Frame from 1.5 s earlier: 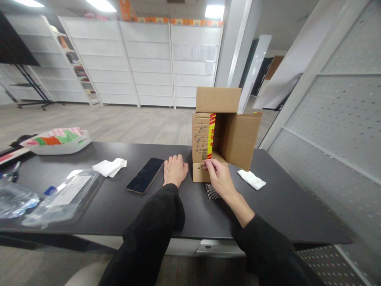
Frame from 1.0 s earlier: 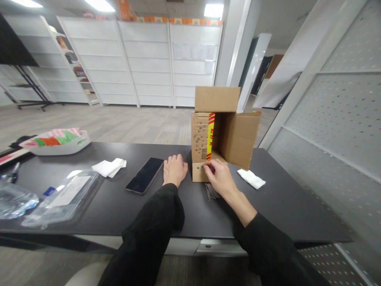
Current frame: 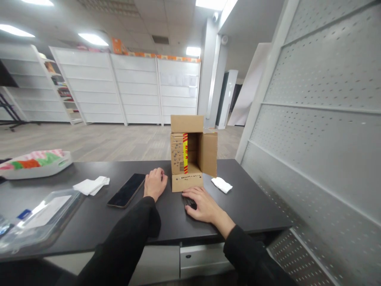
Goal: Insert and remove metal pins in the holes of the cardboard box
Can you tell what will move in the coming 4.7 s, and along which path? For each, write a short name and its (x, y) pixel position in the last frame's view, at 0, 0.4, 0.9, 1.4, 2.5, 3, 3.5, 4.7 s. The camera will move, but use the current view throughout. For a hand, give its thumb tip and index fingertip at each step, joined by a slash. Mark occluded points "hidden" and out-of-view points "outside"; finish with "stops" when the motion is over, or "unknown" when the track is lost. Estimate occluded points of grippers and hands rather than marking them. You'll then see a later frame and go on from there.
left hand: (163, 175)/(164, 175) (163, 200)/(164, 201) (163, 204)/(163, 205) (163, 204)/(163, 206) (164, 206)/(165, 208) (164, 202)/(164, 205) (166, 167)/(167, 166) (168, 169)/(169, 169)
right hand: (188, 207)/(182, 197) (187, 207)/(182, 198) (187, 206)/(182, 198) (186, 206)/(182, 198) (184, 200)/(181, 200) (187, 174)/(183, 176) (185, 175)/(181, 176) (213, 185)/(218, 193)

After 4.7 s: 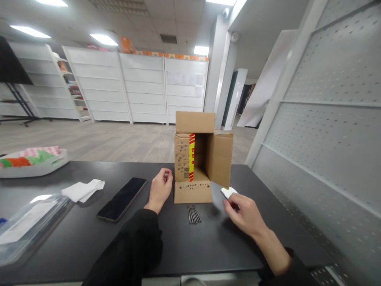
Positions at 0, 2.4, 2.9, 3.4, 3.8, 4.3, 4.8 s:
folded white tissue: (229, 193) hidden hidden hidden (244, 197) (246, 201) (246, 201)

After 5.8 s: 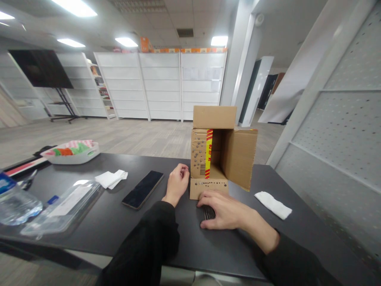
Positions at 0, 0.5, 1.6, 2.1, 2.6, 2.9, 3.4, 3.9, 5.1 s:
metal pin: hidden hidden hidden (201, 191) (205, 178) (205, 178) (203, 183) hidden hidden
right hand: (203, 230)/(198, 210) (204, 226)/(198, 210) (205, 219)/(203, 214) (204, 194)/(202, 198) (209, 181)/(205, 182) (208, 181)/(204, 182) (206, 185)/(203, 185) (209, 207)/(203, 205) (208, 212)/(202, 212)

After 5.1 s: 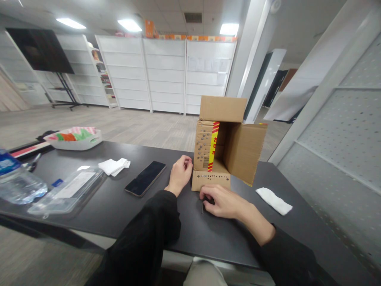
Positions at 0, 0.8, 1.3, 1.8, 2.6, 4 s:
black smartphone: (146, 178) (146, 178) (146, 178) (146, 178) (146, 178) (154, 179)
metal pin: (203, 208) (198, 211) (197, 203) (207, 172) stops
left hand: (190, 163)/(192, 163) (189, 162)/(192, 162) (189, 163)/(192, 163) (190, 163)/(192, 163) (180, 164)/(180, 161) (156, 174)/(148, 180)
right hand: (209, 203)/(203, 203) (204, 207)/(201, 211) (203, 200)/(201, 203) (211, 178)/(208, 172) (212, 175)/(209, 170) (211, 176)/(208, 175)

